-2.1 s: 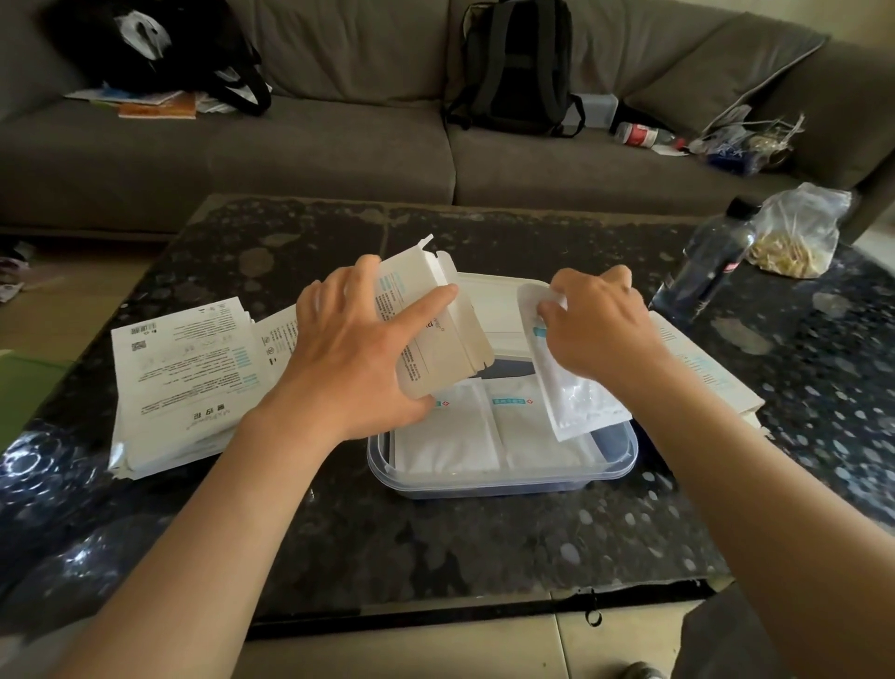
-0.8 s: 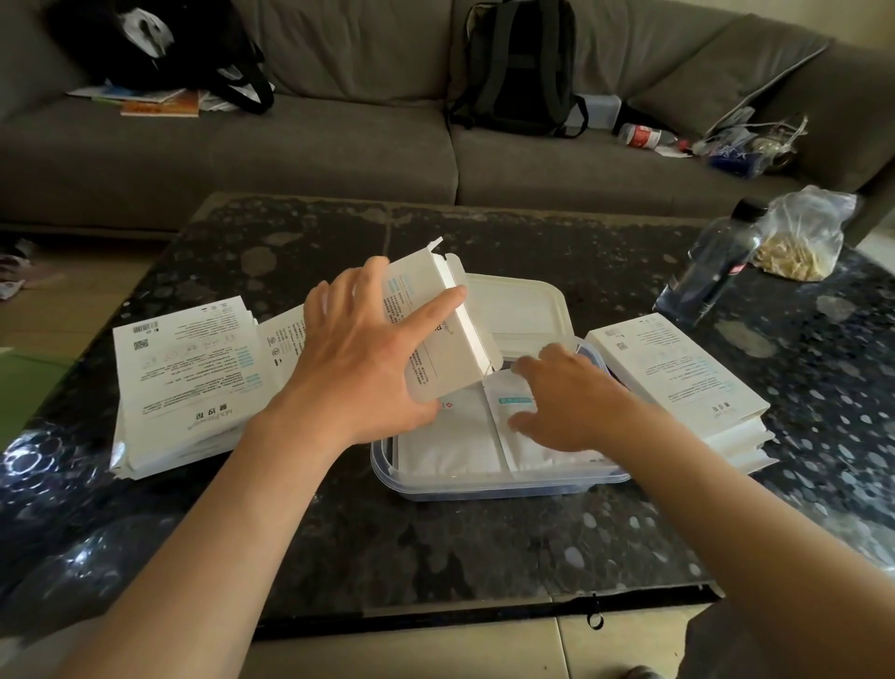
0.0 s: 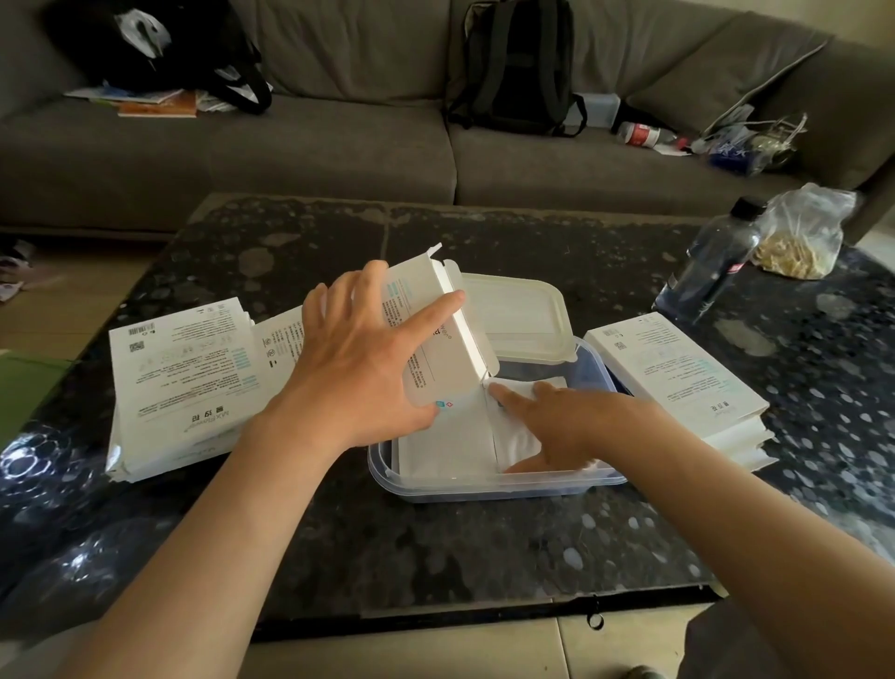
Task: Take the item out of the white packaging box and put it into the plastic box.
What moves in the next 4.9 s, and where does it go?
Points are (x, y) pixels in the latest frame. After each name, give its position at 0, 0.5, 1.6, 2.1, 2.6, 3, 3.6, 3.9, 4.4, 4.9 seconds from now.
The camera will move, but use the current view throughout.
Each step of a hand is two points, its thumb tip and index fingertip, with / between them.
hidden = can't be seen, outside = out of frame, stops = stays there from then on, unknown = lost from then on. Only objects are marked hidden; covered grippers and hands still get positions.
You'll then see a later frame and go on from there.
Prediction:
white packaging box: (378, 342) (378, 348) (374, 348) (355, 337) (337, 320) (333, 316) (337, 322) (338, 323) (346, 330) (359, 338)
white sachet with teal label: hidden hidden (489, 318) (504, 289) (512, 326) (472, 408) (465, 424) (457, 424) (434, 432) (433, 430)
left hand: (435, 416)/(448, 289) (433, 418)/(451, 282) (439, 416)/(438, 270) (422, 403)/(413, 258) (404, 377)/(368, 235) (404, 380)/(371, 234) (411, 385)/(383, 236) (412, 386)/(386, 240) (415, 393)/(392, 244) (427, 403)/(411, 255)
right hand: (507, 466)/(490, 383) (497, 454)/(487, 389) (475, 302)/(491, 313) (574, 286)/(540, 276) (543, 280)/(545, 293) (476, 345)/(486, 368) (471, 441)/(447, 356) (472, 462)/(438, 390) (446, 467)/(407, 396) (442, 458)/(416, 388)

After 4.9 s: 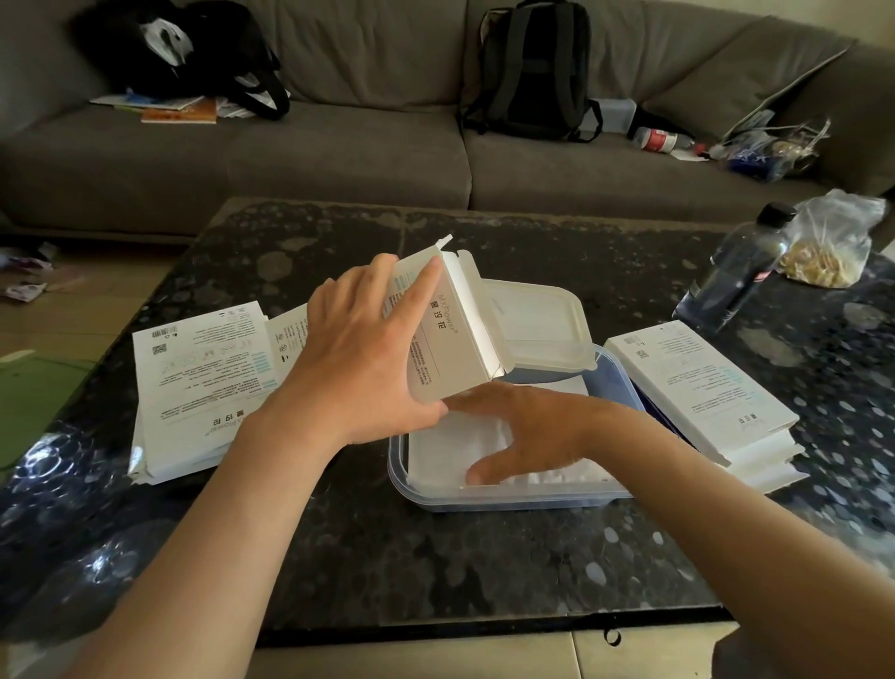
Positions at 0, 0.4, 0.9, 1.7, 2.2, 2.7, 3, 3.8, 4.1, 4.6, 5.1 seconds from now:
white packaging box: (380, 344) (401, 349) (400, 354) (391, 352) (374, 343) (365, 330) (375, 334) (385, 344) stops
white sachet with teal label: hidden hidden hidden (523, 324) (551, 297) (574, 342) (564, 410) (556, 432) stops
left hand: (448, 411)/(434, 262) (460, 419)/(458, 272) (461, 424)/(465, 278) (455, 422)/(459, 279) (441, 412)/(434, 271) (421, 396)/(406, 256) (437, 405)/(422, 259) (448, 420)/(445, 273) (452, 422)/(448, 275) stops
right hand: (462, 467)/(435, 395) (520, 314)/(530, 316) (473, 342)/(486, 327) (515, 311)/(536, 312) (633, 299)/(590, 279) (597, 284)/(597, 302) (555, 340)/(565, 361) (522, 463)/(505, 389) (524, 471)/(509, 391) stops

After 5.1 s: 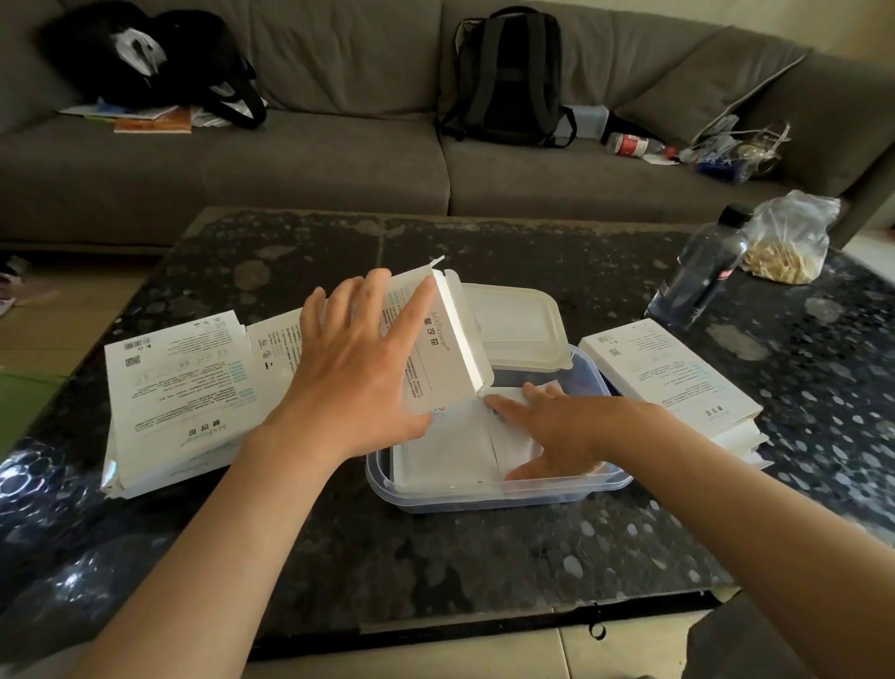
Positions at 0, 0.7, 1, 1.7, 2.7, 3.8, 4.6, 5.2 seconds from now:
white packaging box: (362, 351) (375, 360) (375, 359) (345, 353) (392, 365) (324, 337) (333, 342) (345, 334)
white sachet with teal label: hidden hidden hidden (493, 313) (497, 368) (442, 432) (438, 437) (446, 439)
left hand: (427, 426)/(422, 284) (435, 428)/(434, 284) (439, 429)/(441, 281) (416, 415)/(410, 273) (392, 392)/(364, 252) (386, 391)/(356, 252) (404, 402)/(375, 262) (412, 407)/(394, 257)
right hand: (504, 474)/(485, 394) (454, 345)/(476, 337) (439, 339)/(448, 317) (491, 292)/(505, 279) (519, 316)/(524, 338) (444, 472)/(416, 395) (442, 478)/(409, 397) (483, 346)/(475, 346)

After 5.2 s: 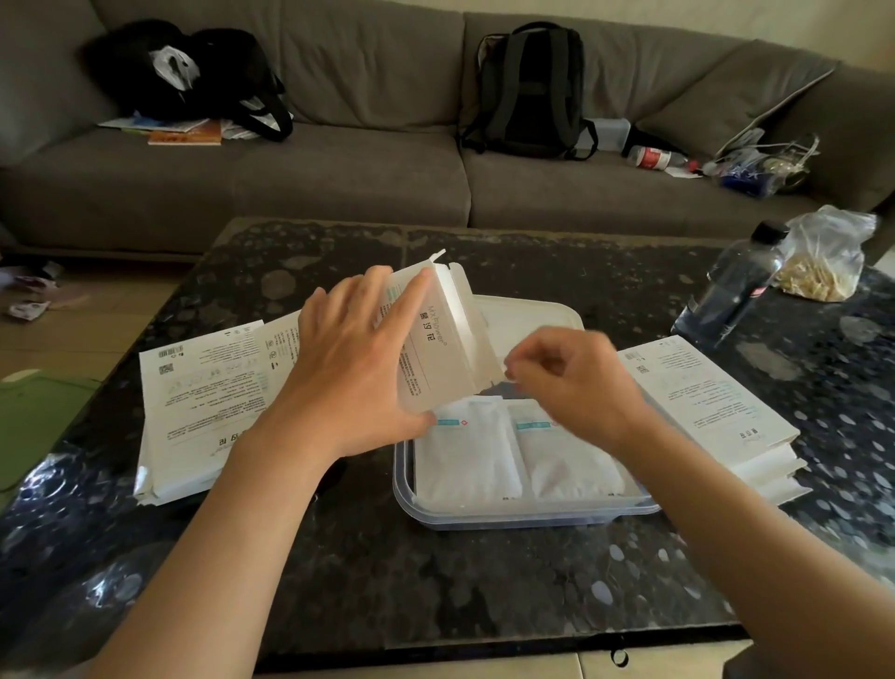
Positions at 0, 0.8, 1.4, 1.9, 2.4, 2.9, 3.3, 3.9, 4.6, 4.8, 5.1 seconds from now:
white packaging box: (373, 347) (432, 368) (510, 362) (751, 382) (716, 396) stops
white packaging box: (213, 403) (213, 403) (213, 403) (213, 403) (213, 403) (213, 403) (213, 403) (225, 391) (272, 361) (373, 329) (486, 364)
left hand: (440, 422)/(426, 273) (497, 446)/(488, 285) (567, 458)/(609, 300) (701, 398)/(713, 364) (683, 440)/(705, 407) (695, 422)/(691, 395) (431, 369)/(428, 336) (230, 465)/(243, 399) (301, 396)/(301, 344) (415, 397)/(407, 353) (466, 349)/(439, 313)
right hand: (512, 363)/(504, 363) (497, 349)/(513, 317) (617, 346)/(617, 327) (826, 416)/(821, 406) (797, 450)/(792, 454) (848, 451)/(848, 469) (505, 362)/(500, 347) (312, 419)/(299, 379) (347, 344)/(340, 329) (441, 324)/(433, 312) (564, 351)/(555, 340)

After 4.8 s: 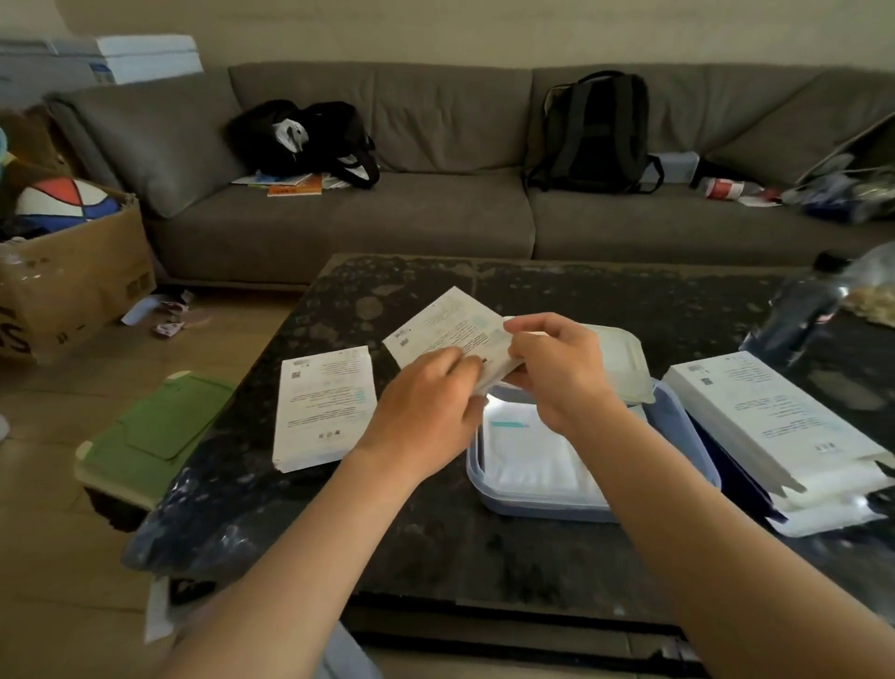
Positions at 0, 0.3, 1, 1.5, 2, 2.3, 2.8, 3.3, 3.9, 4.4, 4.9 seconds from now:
white packaging box: (454, 340) (548, 373) (539, 399) (535, 398) (534, 397) (536, 399) (535, 397) (537, 399) (537, 390) stops
left hand: (488, 393)/(482, 359) (530, 357)/(508, 328) (502, 354)/(494, 354) (504, 358)/(490, 355) (503, 356)/(487, 354) (505, 358)/(491, 356) (504, 357)/(488, 355) (507, 361)/(491, 355) (500, 356)/(487, 355) (491, 352)/(482, 350) (501, 353)/(486, 352)
right hand: (510, 336)/(504, 327) (616, 363)/(608, 352) (573, 392)/(612, 329) (585, 388)/(597, 346) (578, 401)/(585, 404) (577, 398)/(584, 410) (582, 397)/(584, 398) (577, 395)/(587, 400) (645, 371)/(629, 384) (661, 344)/(647, 360) (615, 363)/(612, 373)

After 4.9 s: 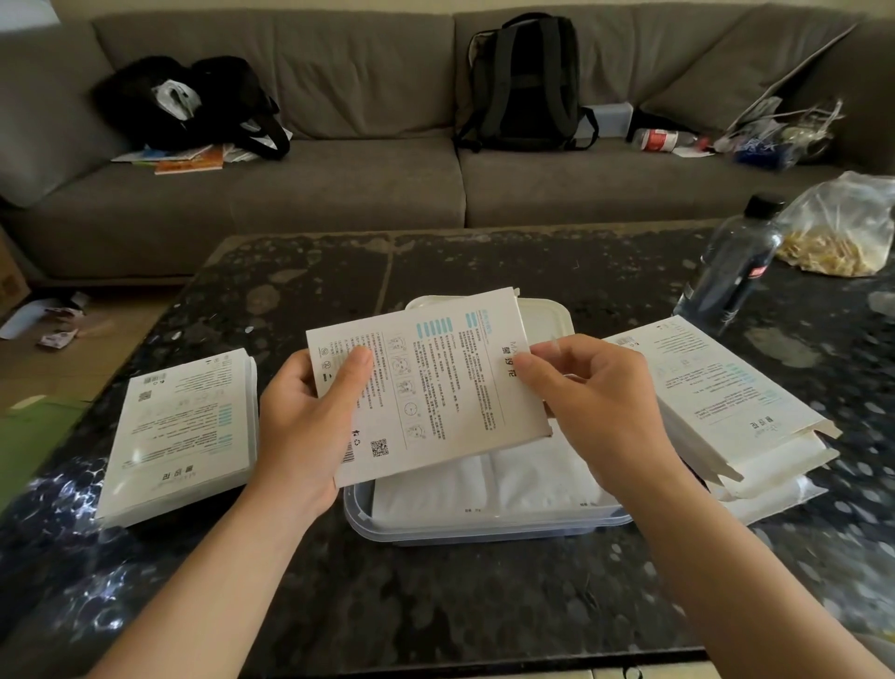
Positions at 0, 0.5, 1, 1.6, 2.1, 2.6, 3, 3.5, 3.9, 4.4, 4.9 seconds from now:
white packaging box: (428, 385) (428, 385) (423, 382) (419, 372) (418, 381) (419, 390) (420, 398) (427, 385) (418, 417) (399, 395) (406, 413)
left hand: (369, 354)/(362, 350) (366, 352)/(361, 348) (356, 351)/(356, 347) (343, 346)/(363, 343) (354, 349)/(362, 344) (356, 343)/(359, 342) (360, 352)/(362, 345) (432, 382)/(345, 265) (470, 527)/(435, 283) (438, 494)/(449, 295) (449, 498)/(454, 323)
right hand: (518, 351)/(517, 363) (531, 344)/(522, 369) (518, 357)/(513, 364) (532, 354)/(540, 322) (495, 358)/(484, 367) (487, 402)/(491, 384) (481, 404)/(479, 379) (490, 381)/(486, 360) (474, 397)/(463, 383) (489, 375)/(484, 372) (487, 419)/(467, 400)

